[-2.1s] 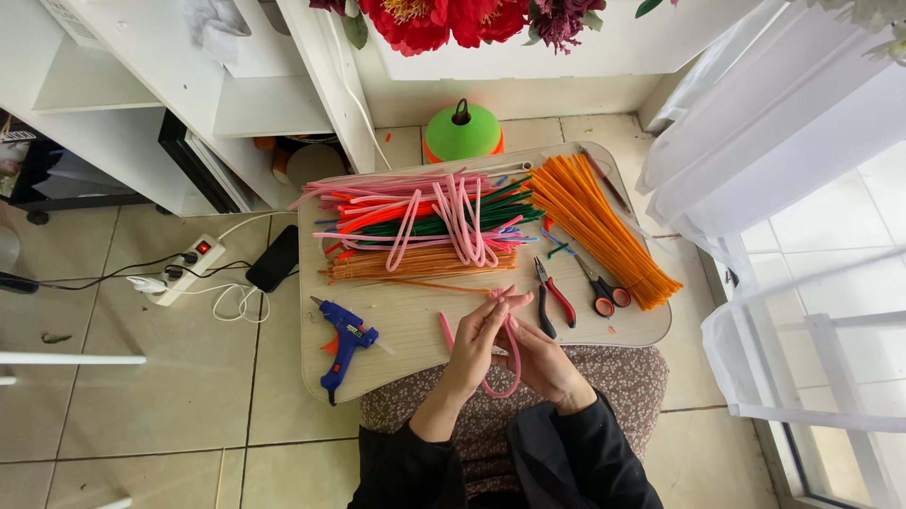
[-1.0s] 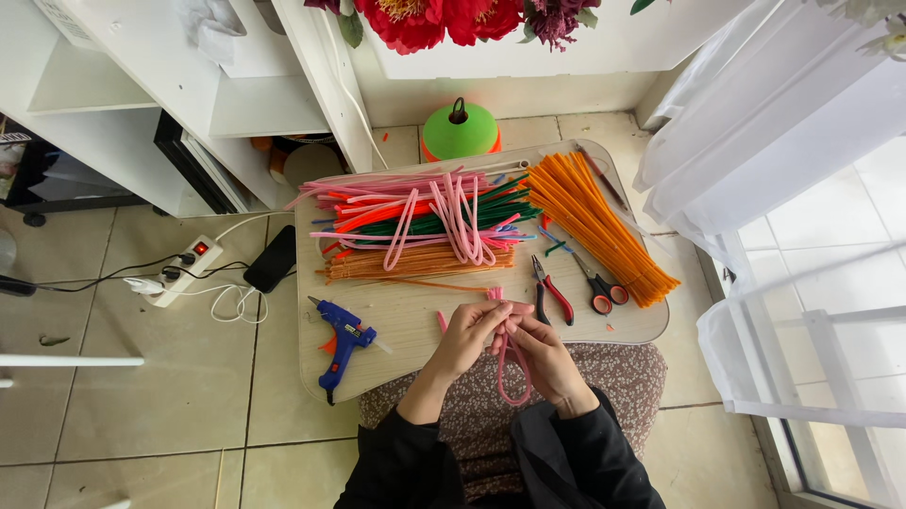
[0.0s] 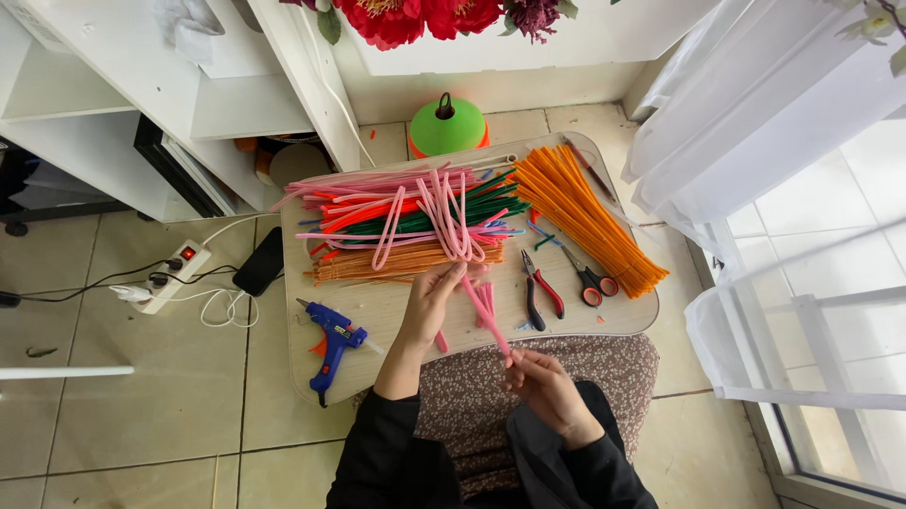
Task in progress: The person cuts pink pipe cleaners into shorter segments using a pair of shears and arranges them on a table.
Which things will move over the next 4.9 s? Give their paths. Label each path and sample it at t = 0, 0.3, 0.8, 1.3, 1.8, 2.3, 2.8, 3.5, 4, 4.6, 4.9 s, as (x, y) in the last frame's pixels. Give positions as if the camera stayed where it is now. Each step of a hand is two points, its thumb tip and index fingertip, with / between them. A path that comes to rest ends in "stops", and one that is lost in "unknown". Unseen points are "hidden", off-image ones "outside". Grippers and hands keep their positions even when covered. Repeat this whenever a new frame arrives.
orange-handled scissors: (589, 279) (590, 279) (565, 288) (516, 358) (515, 342) (518, 311) (578, 295) stops
pink pipe cleaner: (486, 315) (482, 313) (483, 304) (482, 289) (503, 303) (517, 325) (486, 330) (483, 347) (477, 361) stops
left hand: (463, 268)/(484, 265) (468, 264)/(489, 264) (469, 254)/(488, 250) (474, 247)/(496, 244) (502, 287)/(525, 290) (542, 368)/(556, 378) (454, 296)/(475, 283) (456, 296)/(471, 285) (483, 310)/(482, 305) stops
right hand: (516, 355)/(506, 366) (601, 292)/(605, 286) (562, 309)/(567, 298) (504, 375)/(520, 378) (505, 344)/(510, 362) (519, 343)/(517, 330) (577, 314)/(587, 314) (509, 324)/(511, 320) (484, 321)/(488, 311) (482, 323)/(483, 317) (482, 324)/(483, 318)

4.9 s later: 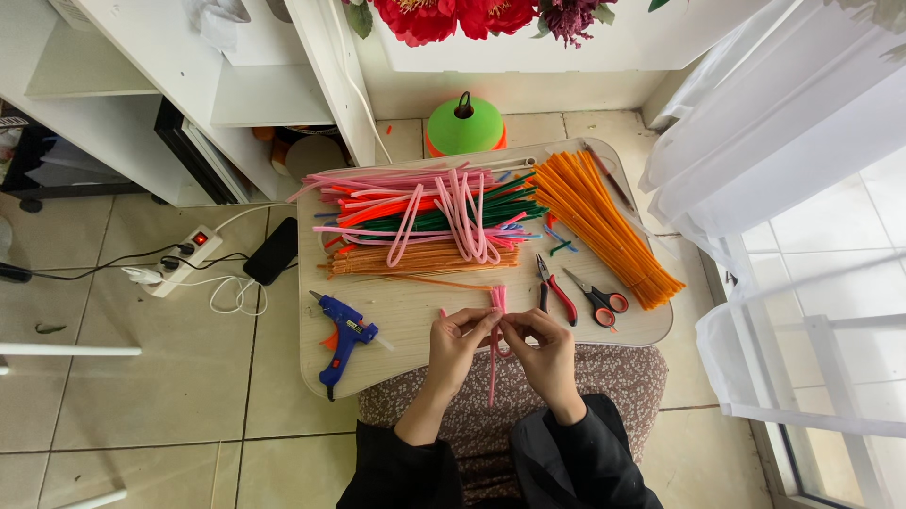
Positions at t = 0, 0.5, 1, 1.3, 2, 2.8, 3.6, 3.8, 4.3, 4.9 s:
pink pipe cleaner: (493, 365) (494, 369) (488, 365) (491, 366) (507, 378) (493, 354) (452, 376) (452, 387) (457, 408) (463, 407)
short pink pipe cleaner piece: (501, 339) (501, 340) (498, 337) (502, 337) (507, 347) (494, 328) (457, 371) (451, 373) (450, 367) (459, 367)
left hand: (503, 312)/(502, 311) (505, 314)/(504, 314) (503, 309)/(504, 310) (502, 308)/(504, 309) (509, 315)/(509, 314) (485, 305)/(488, 303) (434, 358)/(440, 353) (431, 355)/(439, 357) (432, 358)/(438, 354) (444, 357)/(446, 346)
right hand: (498, 326)/(499, 320) (500, 328)/(500, 322) (501, 327)/(500, 319) (501, 324)/(498, 327) (504, 340)/(490, 342) (492, 337)/(499, 325) (463, 383)/(462, 367) (461, 381)/(458, 372) (461, 378)/(455, 374) (464, 383)/(460, 380)

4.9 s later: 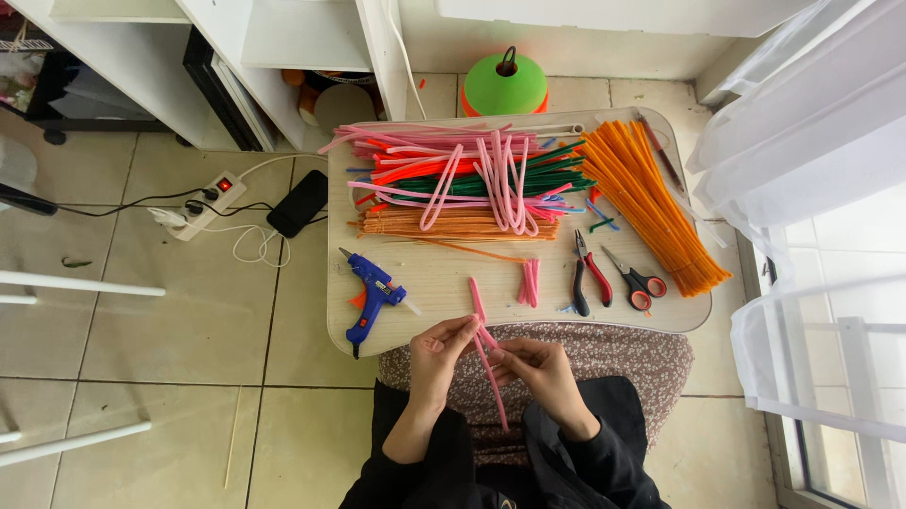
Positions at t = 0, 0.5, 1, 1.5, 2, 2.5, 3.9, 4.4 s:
pink pipe cleaner: (491, 379) (492, 367) (480, 355) (484, 337) (600, 368) (698, 395) (571, 310) (534, 323)
short pink pipe cleaner piece: (488, 338) (491, 344) (478, 319) (474, 286) stops
left hand: (475, 328)/(477, 316) (485, 331)/(487, 319) (458, 318)/(455, 302) (446, 294)/(446, 284) (510, 309)/(510, 295) (509, 312)/(509, 298) (515, 306)/(524, 287) (535, 309)/(533, 300)
right hand: (494, 355)/(489, 351) (498, 357)/(493, 348) (485, 340)/(486, 333) (490, 351)/(492, 320) (559, 304)/(560, 296) (693, 336)/(695, 327) (596, 314)/(588, 292) (538, 320)/(540, 314)

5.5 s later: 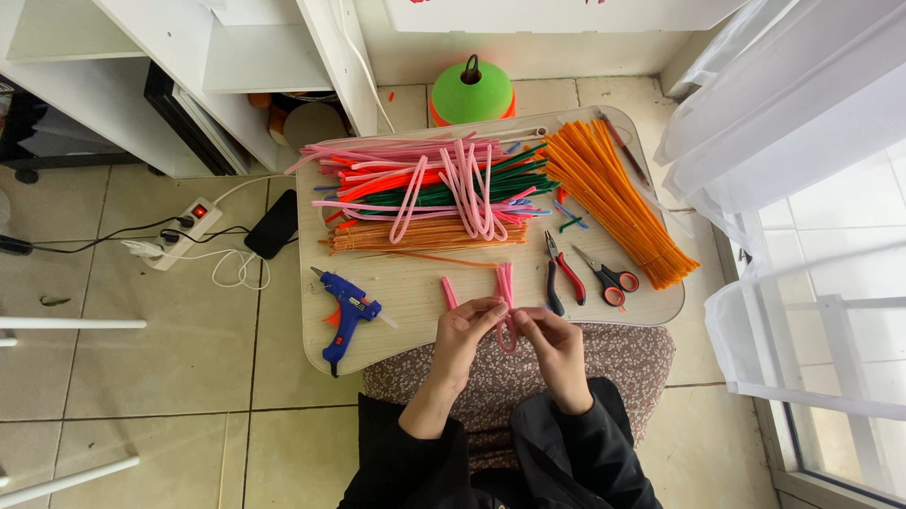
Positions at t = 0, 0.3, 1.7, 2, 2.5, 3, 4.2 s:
pink pipe cleaner: (507, 331) (510, 334) (416, 311) (441, 308) (432, 283) stops
short pink pipe cleaner piece: (446, 293) (446, 293) (447, 296) (451, 288) (467, 311) (467, 309) (443, 327)
short pink pipe cleaner piece: (452, 291) (452, 291) (452, 291) (455, 286) (469, 307) (469, 306) (442, 294)
left hand: (508, 306)/(505, 303) (511, 306)/(509, 304) (411, 293)/(408, 287) (433, 289)/(426, 279) (456, 316)/(456, 291) (459, 301)/(461, 291) (431, 314)/(432, 312)
right hand: (514, 315)/(506, 318) (515, 320)/(500, 325) (456, 317)/(463, 306) (458, 309)/(461, 307) (479, 330)/(480, 337) (471, 325)/(472, 305) (449, 347)/(451, 340)

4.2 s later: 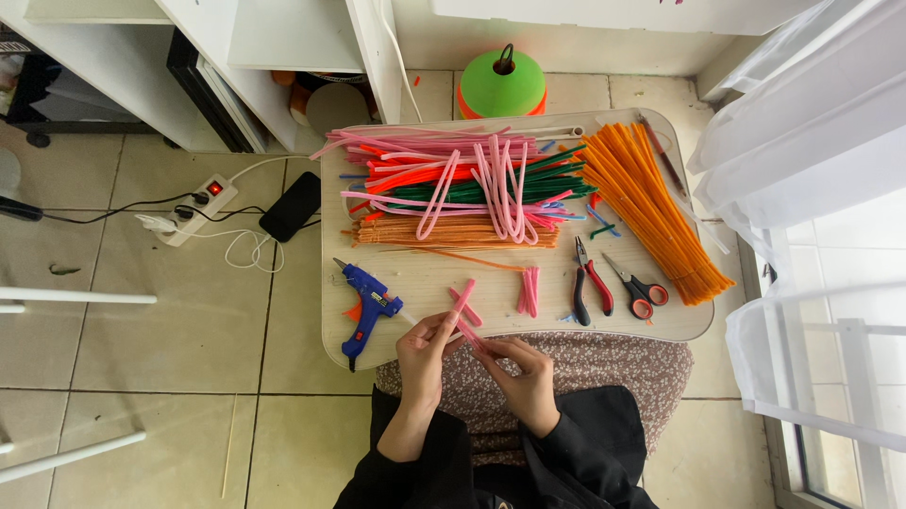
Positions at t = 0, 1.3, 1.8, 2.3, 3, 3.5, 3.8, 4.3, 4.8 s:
pink pipe cleaner: (464, 294) (437, 295) (459, 293) stops
short pink pipe cleaner piece: (469, 332) (457, 300) (496, 302) (497, 348) (494, 339) (497, 340) (525, 348) (521, 352) (500, 347)
left hand: (457, 317)/(456, 315) (432, 314)/(432, 309) (458, 310)/(456, 314) (486, 348)/(489, 335) (471, 335)/(474, 329) (473, 337)/(473, 331) (495, 346)/(500, 339) (502, 353)/(508, 344) (485, 338)/(489, 341)
right hand: (475, 354)/(479, 347) (470, 326)/(476, 319) (509, 315)/(507, 316) (514, 359)/(513, 348) (510, 357)/(511, 343) (708, 338)/(720, 332) (593, 353)/(597, 336) (539, 359)/(538, 353) (519, 353)/(516, 349)

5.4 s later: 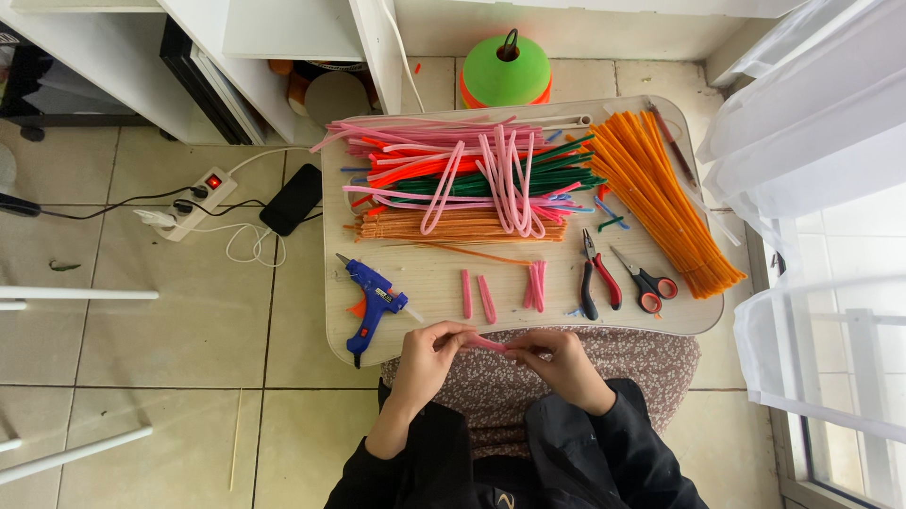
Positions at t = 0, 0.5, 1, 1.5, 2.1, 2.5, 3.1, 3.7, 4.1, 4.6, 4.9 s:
pink pipe cleaner: (466, 294) (466, 287) (476, 291) (498, 290) (506, 294) stops
short pink pipe cleaner piece: (486, 344) (480, 301) (486, 296) (504, 289) (515, 297) stops
short pink pipe cleaner piece: (487, 298) (487, 298) (482, 291) (502, 287) (510, 295) stops
bundle of short pink pipe cleaner segments: (535, 284) (535, 284) (537, 284) (554, 285) stops
long pink pipe cleaner: hidden hidden hidden hidden hidden (432, 125) (446, 130) (481, 191) (390, 226) (502, 268) (548, 324)
left hand: (474, 332)/(481, 332) (476, 300)/(462, 287) (491, 309)/(475, 293) (510, 312)/(495, 294) (488, 277)/(485, 261) (478, 191)/(450, 162) (479, 173)/(478, 158) (496, 204)/(486, 191) (407, 220)/(404, 210) (436, 249)/(427, 225) (516, 268)/(529, 250)
right hand: (510, 353)/(505, 347) (492, 325)/(491, 320) (525, 303)/(529, 289) (548, 291)/(557, 284) (475, 118)/(474, 112) (472, 116)/(468, 119) (510, 168)/(497, 169) (509, 200)/(497, 200) (516, 222)/(502, 172) (600, 247)/(581, 237) (553, 271)/(558, 268)

